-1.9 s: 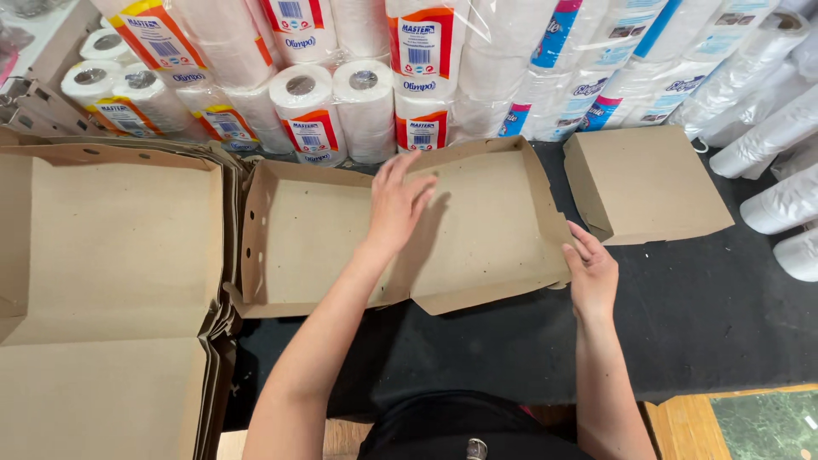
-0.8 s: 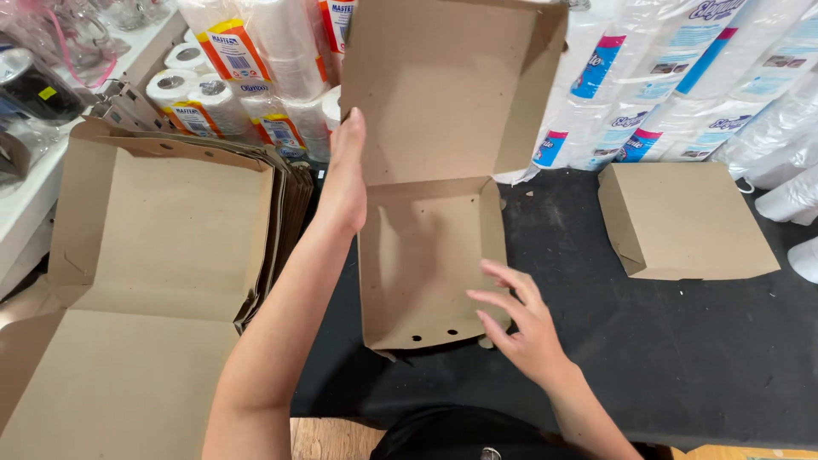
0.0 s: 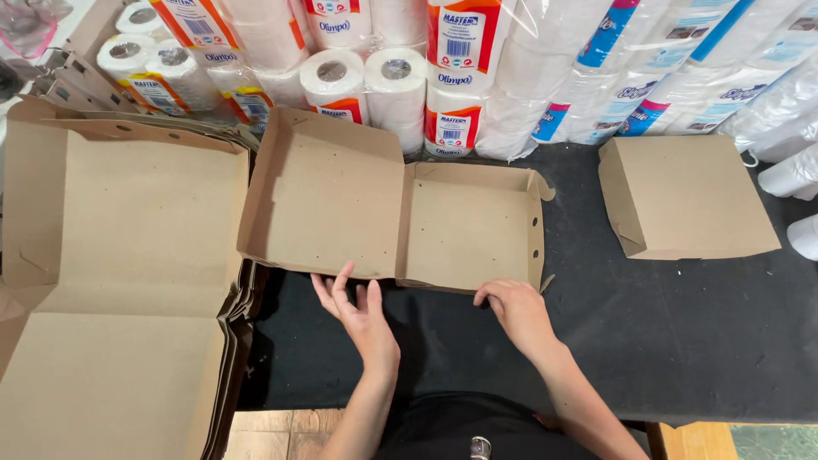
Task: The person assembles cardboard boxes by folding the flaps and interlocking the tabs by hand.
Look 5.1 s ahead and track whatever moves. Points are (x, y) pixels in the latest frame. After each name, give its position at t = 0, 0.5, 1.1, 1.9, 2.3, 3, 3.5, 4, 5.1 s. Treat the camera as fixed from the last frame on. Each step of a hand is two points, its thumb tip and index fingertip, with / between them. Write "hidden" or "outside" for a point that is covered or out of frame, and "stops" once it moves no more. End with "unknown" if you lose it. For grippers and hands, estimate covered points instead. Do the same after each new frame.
brown cardboard clamshell box: (399, 215) (402, 213) (404, 217) (473, 249) (474, 246) (468, 252) (431, 258) (414, 266) (26, 361)
left hand: (374, 283)/(355, 267) (409, 278)/(409, 277) (411, 284)/(407, 283) (360, 318)/(356, 314) (337, 308)/(341, 303) (313, 291)/(318, 285) (276, 281)/(278, 268) (253, 312)/(252, 295) outside
right hand: (489, 298)/(479, 305) (494, 295)/(487, 304) (511, 287)/(510, 296) (581, 317)/(574, 318) (428, 328)/(412, 316) (405, 372)/(391, 341) (544, 296)/(548, 273) (556, 249)/(565, 238) (136, 85)/(115, 93)

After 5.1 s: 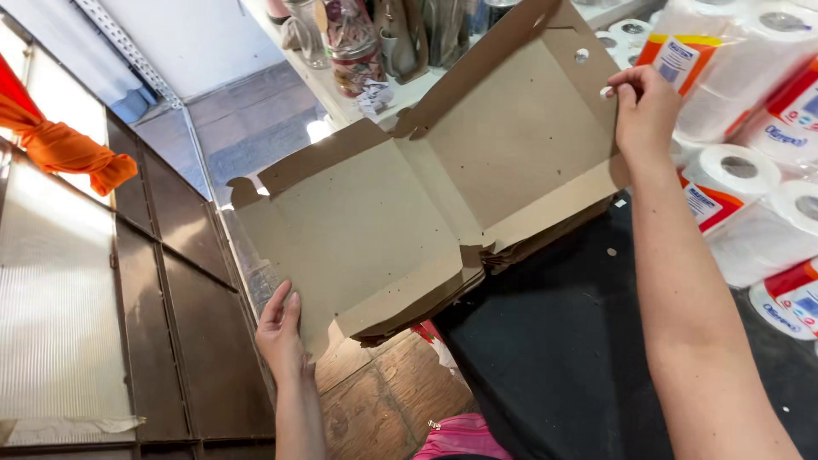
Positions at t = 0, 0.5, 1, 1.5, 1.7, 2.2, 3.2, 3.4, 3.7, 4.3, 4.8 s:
brown cardboard clamshell box: (435, 185) (446, 199) (450, 201) (465, 200) stops
left hand: (298, 296)/(287, 285) (341, 299)/(333, 283) (340, 310)/(317, 278) (390, 284)/(386, 269) (512, 283)/(514, 268) outside outside outside outside (763, 406)/outside (732, 407)/outside
right hand: (628, 86)/(612, 83) (453, 186)/(472, 152) (463, 207)/(478, 162) (571, 260)/(575, 243) (707, 391)/(707, 374) outside outside outside outside outside outside

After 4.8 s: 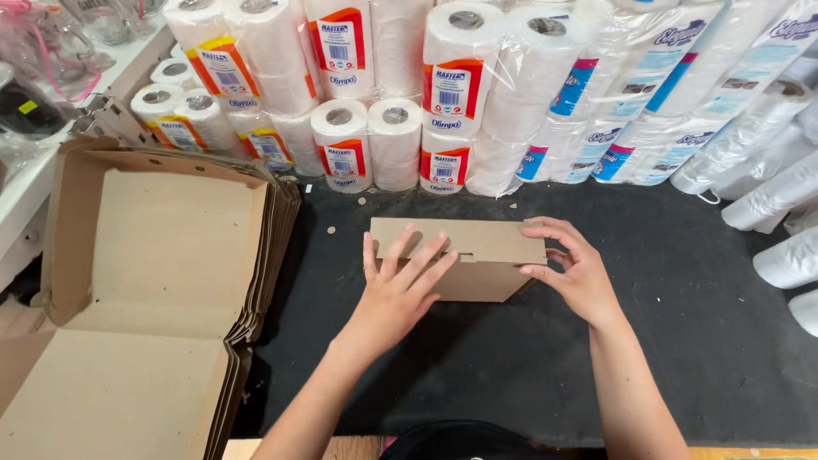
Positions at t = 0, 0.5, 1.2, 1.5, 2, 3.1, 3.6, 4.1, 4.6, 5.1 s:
brown cardboard clamshell box: (458, 256) (467, 254) (459, 238) (458, 239) (459, 248) (460, 275) (524, 244) (518, 253) (497, 258) (495, 260)
left hand: (435, 292)/(457, 255) (461, 285)/(478, 258) (414, 270)/(417, 243) (408, 268)/(404, 255) (416, 277)/(402, 293) (409, 315)/(396, 319) (431, 299)/(425, 297) (488, 334)/(500, 319) (456, 307)/(451, 311) (458, 307)/(455, 311)
right hand: (520, 269)/(525, 231) (545, 243)/(534, 222) (531, 260)/(523, 252) (535, 262)/(540, 260) (530, 267)/(533, 292) (521, 227)/(533, 223) (653, 238)/(637, 225) (602, 294)/(600, 272) (477, 340)/(473, 320) (473, 319)/(463, 319)

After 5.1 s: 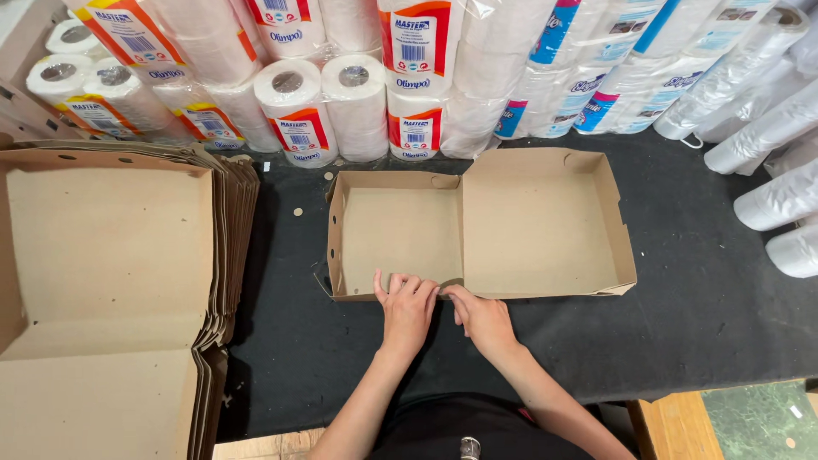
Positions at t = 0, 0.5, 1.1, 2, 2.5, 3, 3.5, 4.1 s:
brown cardboard clamshell box: (473, 230) (466, 233) (403, 244) (401, 245) (395, 246) (398, 245) (395, 246) (477, 218)
left hand: (436, 287)/(434, 292) (421, 291)/(415, 294) (434, 318)/(426, 295) (454, 299)/(459, 294) (487, 302)/(491, 300) (516, 304)/(510, 304) (474, 188)/(475, 189) (501, 97)/(494, 108)
right hand: (454, 297)/(443, 298) (511, 306)/(512, 281) (474, 307)/(468, 304) (534, 301)/(528, 301) (527, 306)/(520, 303) (535, 311)/(527, 307) (569, 327)/(558, 318) (567, 322)/(555, 313)

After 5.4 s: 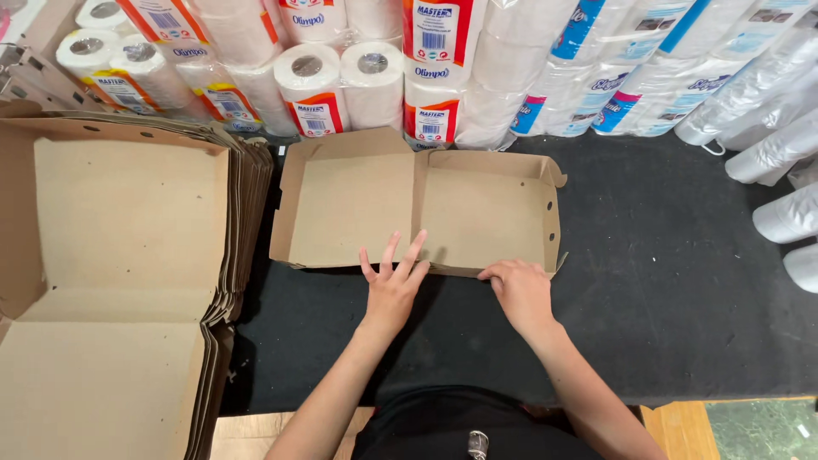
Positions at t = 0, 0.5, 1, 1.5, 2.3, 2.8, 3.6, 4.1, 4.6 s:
brown cardboard clamshell box: (419, 208) (419, 206) (479, 226) (490, 232) (496, 231) (496, 232) (485, 238) (489, 243) (484, 245)
left hand: (424, 265)/(423, 266) (430, 262)/(428, 264) (412, 292)/(406, 295) (352, 292)/(352, 292) (354, 289)/(354, 290) (347, 293)/(350, 294) (336, 283)/(334, 258) (383, 258)/(380, 227) (425, 246)/(403, 200)
right hand: (495, 279)/(484, 282) (492, 275)/(481, 281) (583, 290)/(569, 296) (449, 305)/(435, 293) (438, 288)/(423, 286) (437, 292)/(423, 289) (555, 248)/(589, 235) (533, 225)/(565, 200) (499, 202)/(527, 175)

